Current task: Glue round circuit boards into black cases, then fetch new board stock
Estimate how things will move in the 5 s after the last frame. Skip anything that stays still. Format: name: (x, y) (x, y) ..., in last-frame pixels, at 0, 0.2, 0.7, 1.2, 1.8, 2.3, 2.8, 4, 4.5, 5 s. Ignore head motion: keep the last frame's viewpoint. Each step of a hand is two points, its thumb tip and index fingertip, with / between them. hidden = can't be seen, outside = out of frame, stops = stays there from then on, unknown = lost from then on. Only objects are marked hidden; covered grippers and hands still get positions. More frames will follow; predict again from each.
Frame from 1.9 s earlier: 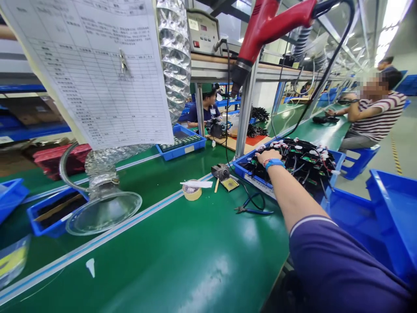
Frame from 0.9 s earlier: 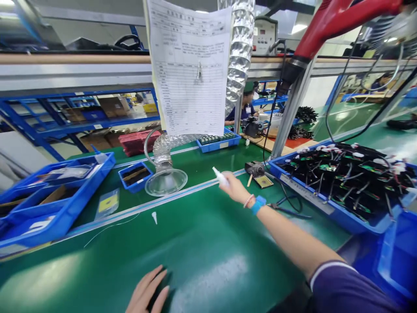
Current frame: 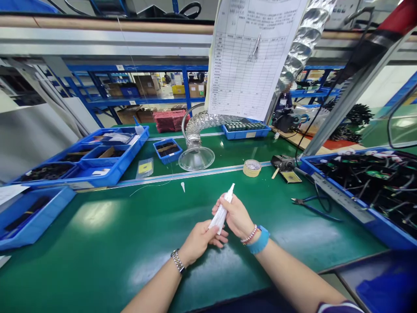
white glue tube: (220, 215) (220, 214) (211, 222) (212, 234) (211, 222) (211, 223) (211, 227) (209, 229) (208, 226) (201, 222)
white used glue nozzle: (231, 190) (231, 189) (218, 205) (216, 209) (218, 202) (219, 204) (223, 204) (223, 205) (289, 242) hidden
left hand: (220, 226)/(224, 229) (224, 232)/(225, 229) (223, 231)/(214, 227) (226, 249)/(219, 245) (217, 222)/(214, 214) (216, 223)/(215, 221) (216, 225)/(214, 222) (214, 226)/(217, 221) (212, 220)/(215, 214) (203, 212)/(212, 210)
right hand: (221, 197)/(223, 198) (219, 200)/(222, 199) (213, 211)/(218, 217) (216, 215)/(215, 220) (217, 205)/(212, 209) (218, 210)/(215, 201) (219, 207)/(217, 195) (222, 206)/(220, 204) (295, 247)/(291, 246) outside

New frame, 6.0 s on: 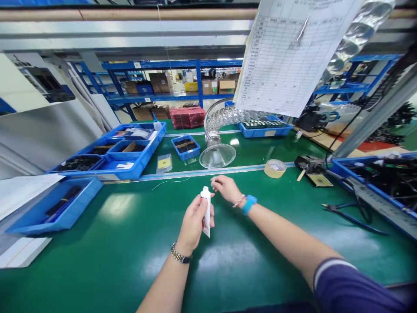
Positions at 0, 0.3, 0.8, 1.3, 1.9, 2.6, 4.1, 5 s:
white glue tube: (206, 211) (229, 222) (229, 224) (225, 217) (223, 225) (224, 231) (228, 232) (210, 209)
translucent conical glue nozzle: (218, 188) (236, 195) (237, 201) (233, 197) (231, 195) (232, 199) (236, 202) (218, 196)
left hand: (207, 198)/(214, 194) (236, 222)/(237, 214) (234, 220)/(237, 216) (231, 214)/(231, 209) (229, 210)/(230, 217) (230, 213)/(234, 221) (232, 215)/(236, 224) (211, 208)/(205, 207)
right hand: (213, 183)/(210, 185) (238, 193)/(235, 196) (238, 202)/(235, 203) (232, 200)/(232, 203) (228, 201)/(228, 201) (231, 204)/(225, 201) (231, 209)/(230, 206) (243, 190)/(246, 196)

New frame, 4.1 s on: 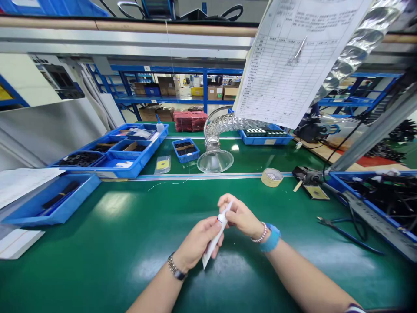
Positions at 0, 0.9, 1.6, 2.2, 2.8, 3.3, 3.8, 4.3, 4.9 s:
white glue tube: (214, 239) (200, 214) (170, 214) stops
translucent conical glue nozzle: (227, 210) (211, 201) (186, 196) stops
pointed wooden stick: (298, 185) (298, 185) (265, 199) (214, 220) (228, 219) stops
left hand: (222, 222)/(225, 231) (203, 214)/(198, 212) (197, 202)/(194, 196) (217, 212)/(221, 213) (231, 225)/(231, 233) stops
right hand: (220, 216)/(221, 213) (236, 198)/(239, 204) unknown

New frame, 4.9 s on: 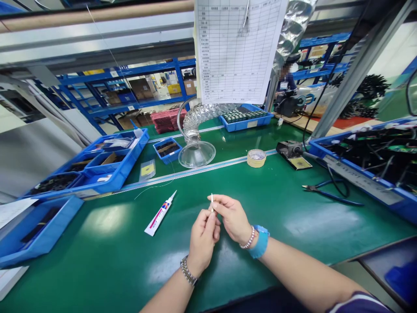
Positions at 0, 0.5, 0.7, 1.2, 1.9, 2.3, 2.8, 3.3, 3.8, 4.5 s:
left hand: (214, 213)/(217, 223) (216, 215)/(219, 225) (217, 216)/(220, 225) (220, 217)/(221, 227) (211, 211)/(216, 218) (215, 212)/(221, 217) (214, 212)/(219, 214) (213, 212)/(214, 220) (217, 213)/(218, 220) (212, 211)/(215, 220)
right hand: (212, 204)/(208, 199) (214, 202)/(212, 202) (214, 201)/(213, 203) (217, 197)/(217, 206) (211, 204)/(208, 201) (215, 199)/(213, 204) (217, 195)/(213, 201) (213, 204)/(214, 205) (216, 200)/(216, 205) (212, 204)/(210, 202)

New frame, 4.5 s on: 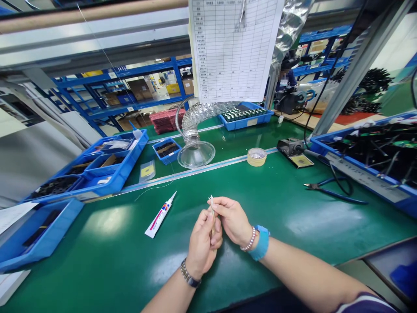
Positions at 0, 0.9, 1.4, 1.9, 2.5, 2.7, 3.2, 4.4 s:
right hand: (211, 205)/(209, 204) (213, 205)/(212, 206) (216, 199)/(215, 202) (213, 206)/(213, 205) (214, 204)/(214, 204) (215, 200)/(215, 202) (214, 201)/(213, 203) (216, 198)/(214, 206)

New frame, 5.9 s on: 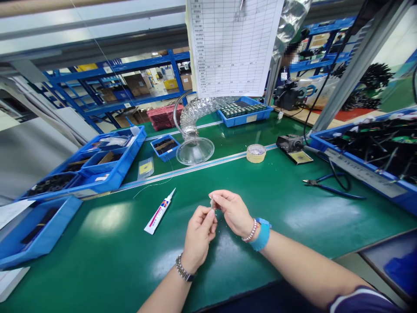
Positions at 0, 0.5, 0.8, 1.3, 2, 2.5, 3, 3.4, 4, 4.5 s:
left hand: (214, 211)/(214, 218) (212, 210)/(214, 213) (209, 208)/(212, 208) (212, 210)/(216, 214) (210, 209)/(214, 209) (210, 210)/(212, 213) (213, 214)/(214, 217) (211, 209)/(214, 213) (209, 207)/(212, 212) (213, 209)/(216, 211)
right hand: (214, 197)/(211, 197) (218, 190)/(216, 197) (212, 201)/(208, 199) (213, 198)/(212, 202) (214, 194)/(211, 198) (210, 205)/(209, 202) (219, 191)/(216, 194) (215, 194)/(217, 199) (211, 198)/(209, 203) (225, 181)/(224, 185)

